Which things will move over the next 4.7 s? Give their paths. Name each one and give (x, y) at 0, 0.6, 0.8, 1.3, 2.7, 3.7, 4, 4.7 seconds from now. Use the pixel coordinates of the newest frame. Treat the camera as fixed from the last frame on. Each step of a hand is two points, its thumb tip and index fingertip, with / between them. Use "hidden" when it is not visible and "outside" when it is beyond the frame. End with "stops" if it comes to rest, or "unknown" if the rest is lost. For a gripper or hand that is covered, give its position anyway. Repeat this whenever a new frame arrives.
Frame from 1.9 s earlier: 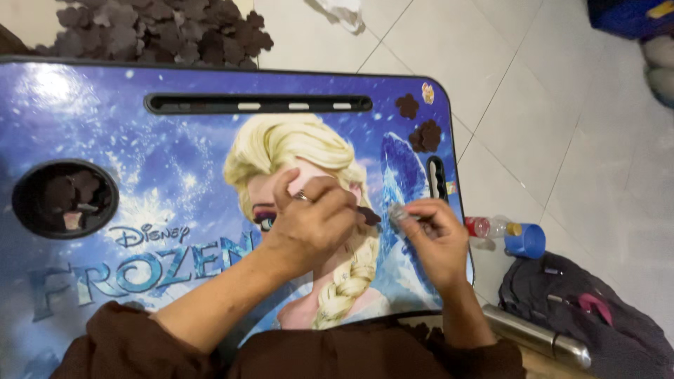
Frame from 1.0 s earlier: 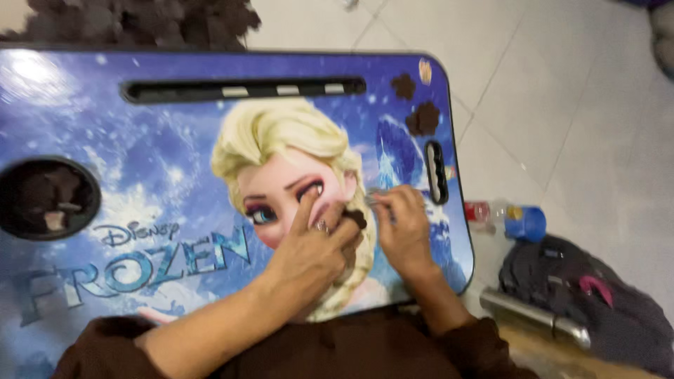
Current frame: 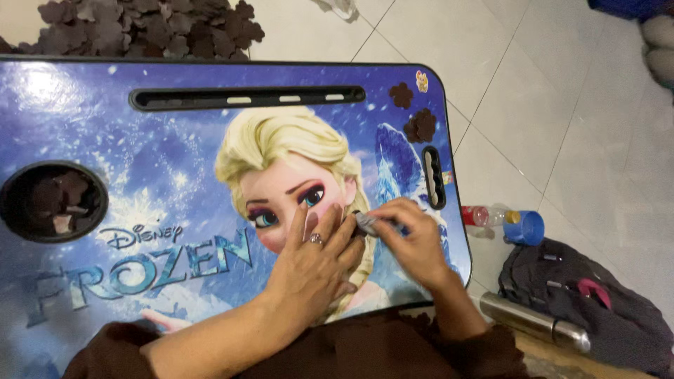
small grey crumpled wad: (364, 221) (371, 220) (357, 221) (352, 206) (346, 216) (346, 216) (347, 217) (357, 228)
left hand: (350, 291)/(358, 236) (350, 289)/(359, 232) (346, 291)/(352, 236) (337, 284)/(349, 239) (347, 294)/(349, 238) (334, 228)/(334, 224) (336, 229)/(336, 223) (340, 224)/(345, 216)
right hand: (374, 222)/(373, 215) (379, 219)/(373, 213) (363, 233)/(358, 218) (360, 217)/(356, 203) (356, 217)/(355, 209) (353, 222)/(354, 212) (353, 218)/(354, 210) (363, 231)/(364, 222)

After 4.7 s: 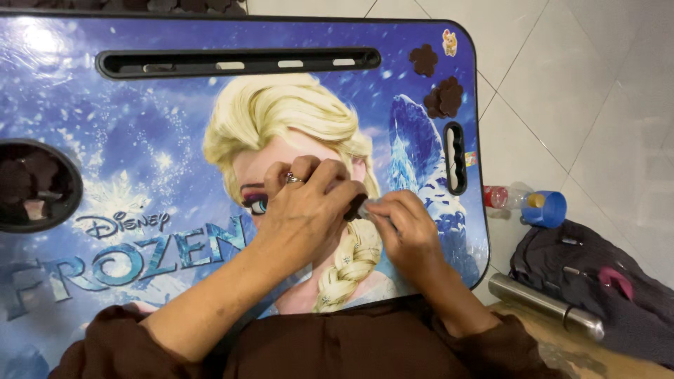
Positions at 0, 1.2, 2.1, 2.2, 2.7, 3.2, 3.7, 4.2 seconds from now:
small grey crumpled wad: (365, 210) (357, 212) (391, 207) (390, 205) (350, 205) (352, 203) (358, 206) (351, 203)
left hand: (347, 206)/(352, 199) (348, 204)/(346, 197) (342, 214)/(351, 199) (347, 224)/(350, 208) (337, 245)/(336, 216) (350, 232)/(340, 230) (335, 245)/(344, 211) (339, 243)/(343, 213)
right hand: (372, 213)/(374, 204) (363, 216)/(367, 210) (400, 210)/(394, 201) (406, 206)/(400, 198) (360, 211)/(361, 199) (364, 209)/(363, 198) (366, 211)/(368, 202) (358, 202)/(354, 195)

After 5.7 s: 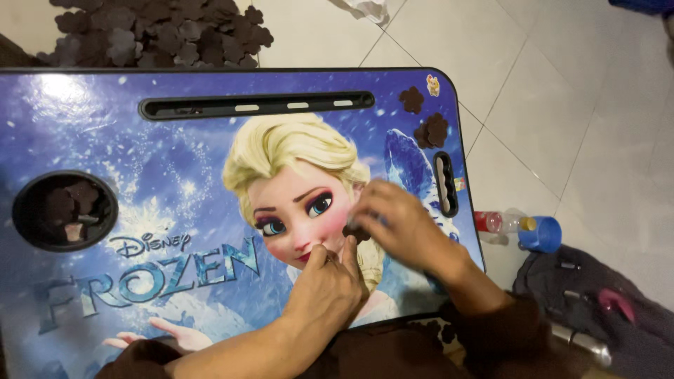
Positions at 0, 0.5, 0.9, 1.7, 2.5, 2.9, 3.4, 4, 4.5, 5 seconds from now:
small grey crumpled wad: (353, 223) (345, 227) (349, 218) (382, 234) (388, 145) (360, 229) (357, 232) (358, 215) (389, 203) (397, 199)
left hand: (342, 274)/(347, 235) (343, 268)/(346, 233) (344, 269)/(346, 233) (347, 242)/(344, 236) (346, 239)/(349, 228) (347, 240)/(348, 232) (346, 234)/(346, 229) stops
right hand: (356, 222)/(357, 218) (350, 228)/(346, 222) (358, 223)/(358, 215) (390, 234)/(385, 229) (394, 152)/(393, 145) (367, 234)/(363, 220) (365, 231)/(362, 221) (368, 216)/(366, 210) (394, 202)/(393, 196) (395, 205)/(395, 189)

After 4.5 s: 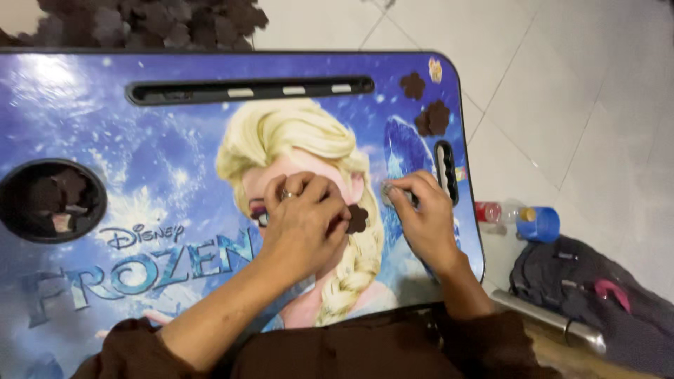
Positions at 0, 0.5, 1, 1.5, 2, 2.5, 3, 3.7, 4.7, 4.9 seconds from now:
dark brown flower cutout: (356, 219) (357, 217) (356, 217) (351, 220) (350, 221) (357, 221) (351, 224) (352, 224) (311, 114) hidden
small grey crumpled wad: (388, 193) (396, 189) (372, 199) (349, 210) (345, 208) (366, 192) (352, 215) (391, 197) (387, 186) (384, 185)
left hand: (343, 224)/(342, 218) (345, 224)/(343, 218) (344, 225)/(344, 210) (341, 221)/(337, 217) (338, 222)/(335, 216) (341, 225)/(336, 221) (339, 226)/(334, 221) (339, 231)/(342, 217) (283, 104)/(307, 98) outside
right hand: (392, 192)/(392, 186) (394, 195)/(394, 178) (389, 174)/(387, 155) (354, 214)/(355, 202) (352, 212)/(348, 200) (376, 200)/(372, 189) (358, 219)/(358, 209) (394, 202)/(396, 197) (387, 189)/(389, 178) (385, 190)/(386, 181)

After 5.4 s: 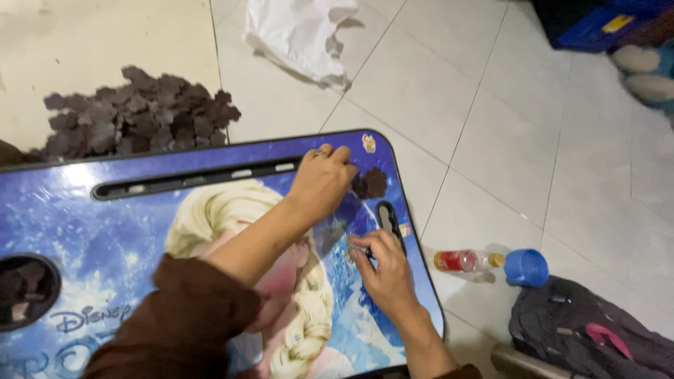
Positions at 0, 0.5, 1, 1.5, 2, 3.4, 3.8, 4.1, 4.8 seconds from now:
dark brown flower cutout: (352, 168) (330, 279) (334, 278) (340, 280) (343, 273) (340, 271) (327, 273) (324, 276) (323, 278)
small grey crumpled wad: (353, 246) (357, 257) (341, 277) (348, 285) (343, 285) (345, 190) (366, 273) (337, 272) (333, 264)
left hand: (353, 179)/(355, 173) (323, 340)/(332, 296) (339, 337)/(334, 295) (339, 338)/(333, 294) (341, 338)/(336, 293) (338, 293)/(332, 289) (326, 265)/(315, 266) (323, 268)/(317, 265) (320, 267)/(316, 264)
right hand: (353, 250)/(355, 242) (363, 263)/(362, 252) (346, 282)/(344, 274) (354, 283)/(352, 274) (347, 288)/(344, 279) (347, 189)/(350, 185) (368, 279)/(368, 269) (341, 269)/(340, 261) (338, 268)/(337, 261)

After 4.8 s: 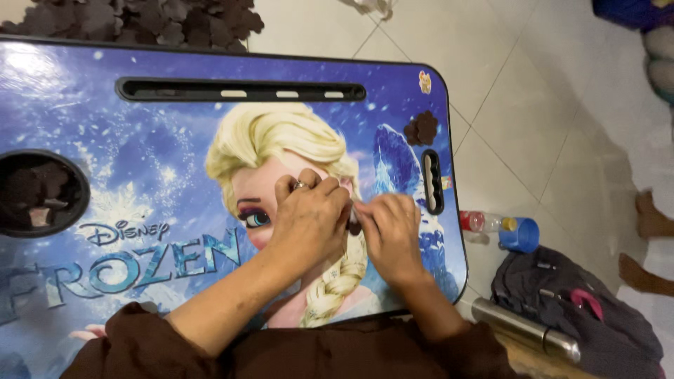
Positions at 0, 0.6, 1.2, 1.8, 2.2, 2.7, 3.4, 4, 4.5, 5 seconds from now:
small grey crumpled wad: (355, 210) (356, 223) (371, 103) (374, 217) (348, 215) (348, 229) (355, 242) (353, 239) (349, 230) (351, 220)
left hand: (344, 210)/(341, 207) (346, 209)/(344, 205) (351, 231)/(363, 218) (343, 209)/(337, 208) (339, 210)/(335, 209) (338, 207)/(336, 209) (343, 205)/(339, 207) (342, 207)/(340, 209) stops
right hand: (359, 214)/(360, 207) (358, 226)/(363, 222) (374, 101)/(377, 97) (371, 221)/(374, 214) (351, 218)/(356, 214) (347, 234)/(351, 231) (358, 247)/(357, 242) (355, 243)/(354, 239) (353, 243)/(351, 235) (357, 228)/(355, 221)

